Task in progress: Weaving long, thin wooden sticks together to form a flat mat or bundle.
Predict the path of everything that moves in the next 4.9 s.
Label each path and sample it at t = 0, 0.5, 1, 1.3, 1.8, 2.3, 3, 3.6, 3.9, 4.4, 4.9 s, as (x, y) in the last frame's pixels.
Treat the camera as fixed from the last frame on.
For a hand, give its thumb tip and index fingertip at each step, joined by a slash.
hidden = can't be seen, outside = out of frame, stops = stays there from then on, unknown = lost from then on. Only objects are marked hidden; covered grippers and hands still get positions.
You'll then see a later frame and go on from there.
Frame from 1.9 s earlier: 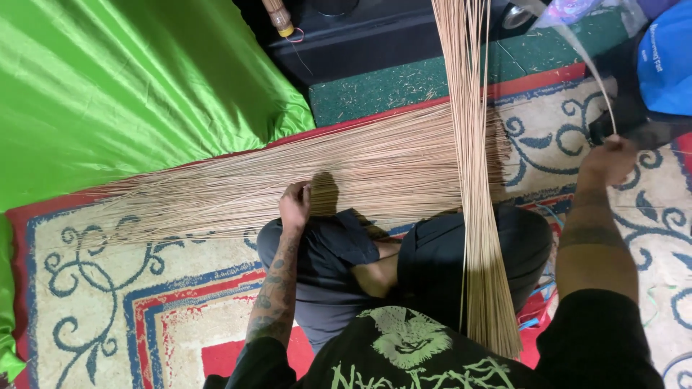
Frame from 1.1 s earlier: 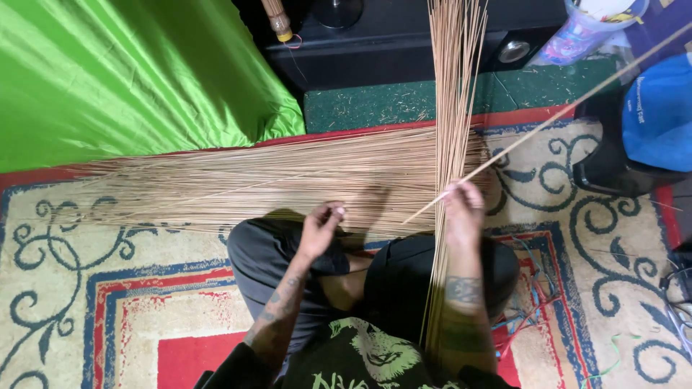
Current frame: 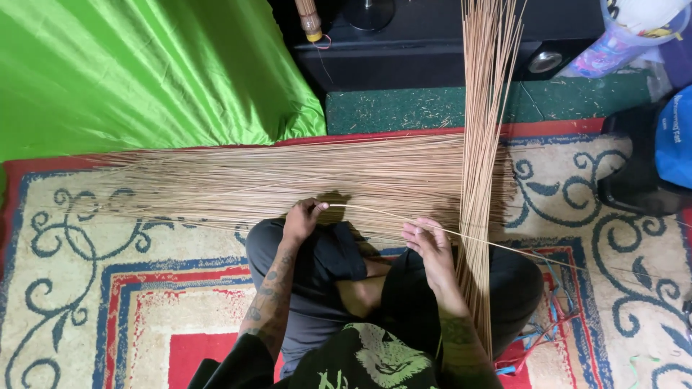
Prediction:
long thin wooden stick: (467, 237) (476, 234) (459, 253) (437, 262) (407, 239) (395, 232) (387, 223) (388, 221) (425, 230) (452, 236) (447, 241)
left hand: (328, 207)/(322, 211) (323, 206)/(316, 199) (306, 199)/(309, 189) (369, 225)/(373, 217) (381, 217)/(382, 205) (349, 208)/(354, 202) (347, 212)/(347, 201) (299, 198)/(303, 194) (352, 210)/(358, 204) (368, 214)/(376, 211) (372, 216)/(382, 216)
right hand: (419, 229)/(418, 218) (437, 224)/(430, 217) (407, 234)/(401, 226) (389, 240)/(386, 230) (397, 234)/(393, 225) (410, 233)/(399, 225) (426, 227)/(413, 222) (457, 227)/(445, 220) (409, 227)/(405, 225) (435, 229)/(430, 226) (412, 231)/(406, 222)

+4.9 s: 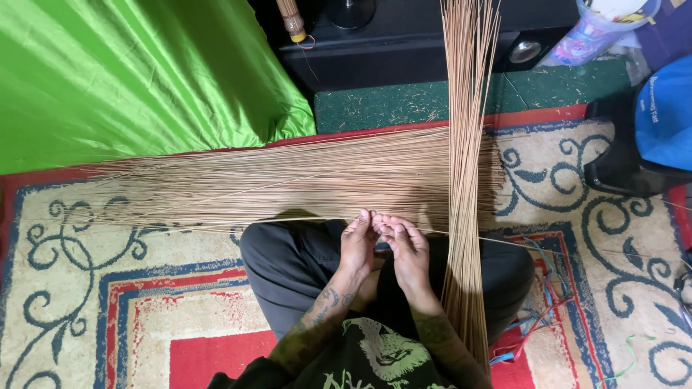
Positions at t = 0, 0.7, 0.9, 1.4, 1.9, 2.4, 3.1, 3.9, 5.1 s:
long thin wooden stick: (437, 231) (437, 218) (428, 225) (445, 223) (451, 226) (453, 224) (448, 231) (450, 233) (451, 220)
left hand: (363, 210)/(373, 210) (318, 209)/(327, 202) (358, 216)/(366, 211) (315, 208)/(314, 200) (358, 219)/(361, 212) (318, 206)/(322, 201) (353, 216)/(361, 209) (363, 218)/(369, 215) (353, 215)/(356, 211)
right hand: (402, 223)/(396, 215) (451, 214)/(451, 207) (404, 223)/(399, 216) (437, 220)/(434, 213) (411, 222)/(408, 218) (429, 220)/(426, 212) (419, 226)/(414, 220) (413, 225)/(408, 219) (444, 218)/(436, 214)

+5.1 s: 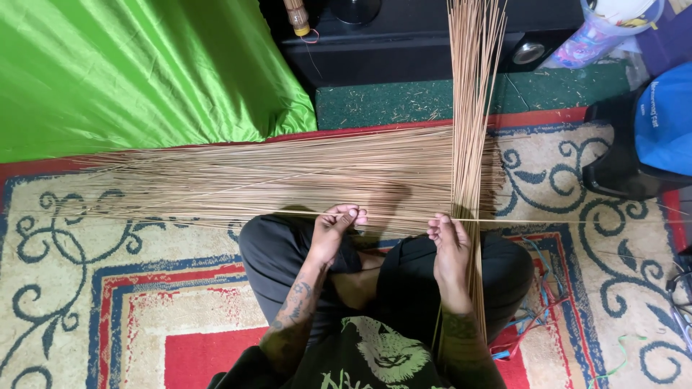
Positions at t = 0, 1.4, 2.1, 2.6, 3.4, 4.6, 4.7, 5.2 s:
long thin wooden stick: (452, 219) (434, 232) (412, 220) (414, 229) (397, 220) (450, 240) stops
left hand: (354, 211)/(357, 207) (370, 222)/(377, 222) (347, 211)/(354, 212) (362, 218)/(370, 219) (298, 197)/(303, 193) (344, 212)/(349, 208) stops
right hand: (445, 217)/(437, 213) (408, 226)/(401, 224) (451, 220)/(445, 213) (430, 226)/(424, 220) (473, 219)/(464, 217) (419, 227)/(410, 222) stops

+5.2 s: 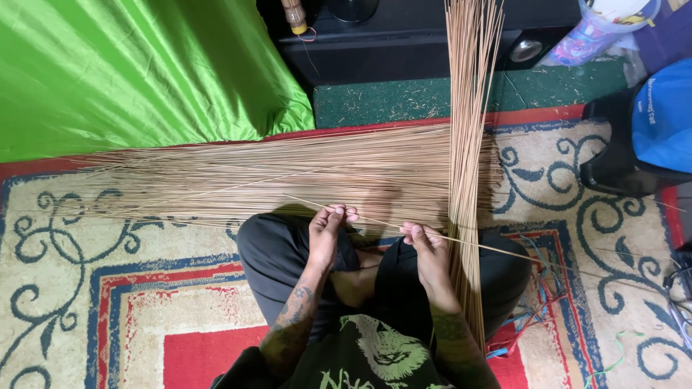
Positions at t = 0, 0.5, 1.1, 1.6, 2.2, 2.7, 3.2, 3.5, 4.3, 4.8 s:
long thin wooden stick: (446, 238) (464, 255) (473, 248) (456, 232) (447, 226) (451, 219) (423, 230) (421, 223) (424, 220) (416, 214)
left hand: (338, 209)/(344, 205) (362, 216)/(365, 213) (368, 216)/(374, 218) (321, 204)/(328, 202) (353, 212)/(356, 212) (328, 203)/(332, 204) (372, 223)/(372, 221) (349, 213)/(350, 211) (332, 207)/(333, 204) (335, 207)/(336, 204)
right hand: (415, 224)/(406, 220) (390, 228)/(384, 221) (396, 229)/(390, 223) (420, 220)/(413, 216) (421, 219)/(413, 215) (441, 214)/(434, 210) (392, 227)/(388, 223) (418, 219)/(414, 214) (427, 217)/(428, 207) (451, 210)/(447, 202)

